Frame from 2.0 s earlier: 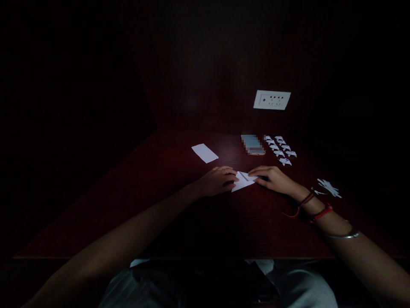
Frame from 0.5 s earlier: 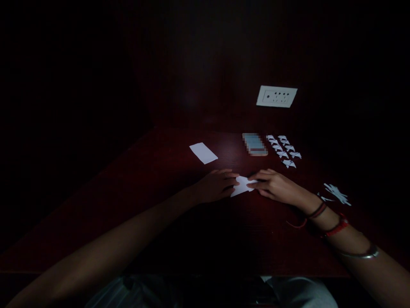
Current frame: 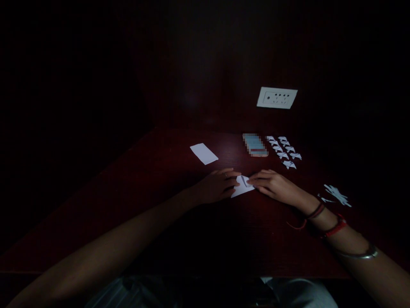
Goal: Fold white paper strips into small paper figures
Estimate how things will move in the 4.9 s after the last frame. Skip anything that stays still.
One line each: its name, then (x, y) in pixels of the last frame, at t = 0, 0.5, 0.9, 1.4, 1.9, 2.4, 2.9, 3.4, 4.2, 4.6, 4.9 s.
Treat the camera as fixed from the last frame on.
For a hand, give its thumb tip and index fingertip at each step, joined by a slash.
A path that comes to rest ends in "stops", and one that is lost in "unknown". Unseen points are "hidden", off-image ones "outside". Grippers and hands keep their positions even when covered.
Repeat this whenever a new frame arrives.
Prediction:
right hand: (258, 188)/(247, 184) (257, 189)/(243, 185) (256, 190)/(244, 185) (256, 190)/(244, 187) (255, 190)/(244, 188) (257, 189)/(242, 185) (259, 181)/(247, 178) (256, 191)/(246, 187) (255, 190)/(242, 183) (255, 192)/(248, 189) (269, 195)/(265, 193)

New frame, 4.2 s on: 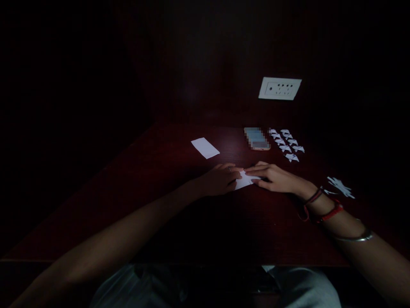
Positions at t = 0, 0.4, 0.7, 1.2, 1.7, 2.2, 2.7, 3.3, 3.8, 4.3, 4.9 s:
folded white paper triangle: (244, 180) (244, 179) (246, 179) (246, 178) (245, 173) (241, 168) (243, 172) (245, 175) (245, 172) (242, 175) (244, 176)
left hand: (237, 184)/(243, 179) (237, 184)/(242, 180) (236, 183)/(241, 179) (237, 184)/(244, 172) (243, 169)/(242, 170) (235, 165)/(234, 166) (240, 168)/(240, 169) (243, 174)/(242, 173) (240, 169)/(243, 169) (237, 164)/(241, 163) (244, 169)/(243, 171)
right hand: (256, 182)/(243, 176) (257, 184)/(249, 181) (271, 187)/(266, 185) (256, 177)/(253, 174) (254, 172)/(249, 172) (267, 170)/(269, 172) (254, 172)/(254, 175) (255, 175)/(255, 178) (257, 171)/(255, 173) (255, 173)/(253, 176) (253, 173)/(251, 177)

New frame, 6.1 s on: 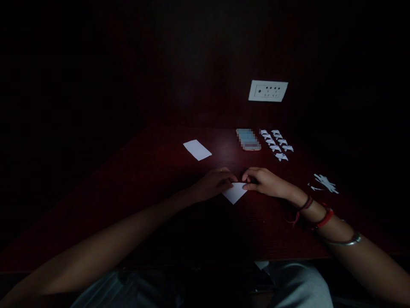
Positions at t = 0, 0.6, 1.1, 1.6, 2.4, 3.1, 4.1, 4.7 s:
left hand: (233, 186)/(238, 183) (236, 188)/(236, 184) (235, 188)/(236, 183) (230, 182)/(234, 180) (232, 188)/(231, 186) (230, 187)/(233, 184) (231, 182)/(231, 186) (225, 185)/(230, 188)
right hand: (245, 188)/(242, 183) (244, 188)/(241, 184) (243, 188)/(239, 184) (241, 185)/(237, 184) (242, 186)/(239, 188) (239, 188)/(236, 185) (240, 185)/(235, 189) (241, 188)/(234, 189)

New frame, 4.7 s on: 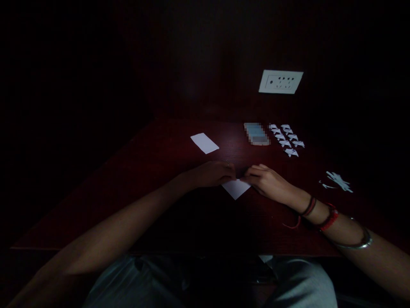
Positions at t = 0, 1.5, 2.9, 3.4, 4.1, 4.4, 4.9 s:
left hand: (233, 179)/(238, 182) (236, 183)/(237, 182) (242, 184)/(247, 182) (241, 184)/(243, 184) (237, 184)/(241, 183) (235, 182)/(237, 184) (234, 189)/(238, 183)
right hand: (249, 182)/(242, 183) (252, 184)/(248, 179) (252, 187)/(252, 187) (262, 189)/(260, 191) (251, 183)/(243, 183) (256, 186)/(252, 188) (252, 179)/(248, 179)

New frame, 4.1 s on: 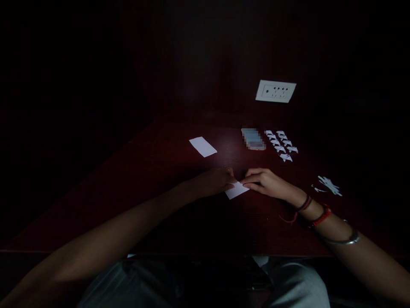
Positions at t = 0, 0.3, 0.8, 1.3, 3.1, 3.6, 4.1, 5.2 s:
left hand: (234, 187)/(238, 186) (232, 185)/(234, 187) (231, 191)/(235, 186) (225, 193)/(234, 191) (221, 194)/(234, 190) stops
right hand: (247, 186)/(239, 186) (252, 189)/(248, 191) (249, 182)/(245, 182) (238, 183)/(241, 184) (238, 183)/(241, 183) (235, 183)/(240, 185) unknown

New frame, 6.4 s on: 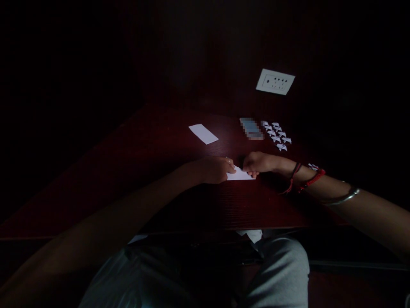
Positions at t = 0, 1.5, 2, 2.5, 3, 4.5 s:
right hand: (245, 172)/(247, 175) (249, 171)/(248, 175) (249, 171)/(251, 174) (247, 173)/(249, 177) (246, 172)/(249, 174) (254, 174)/(253, 177)

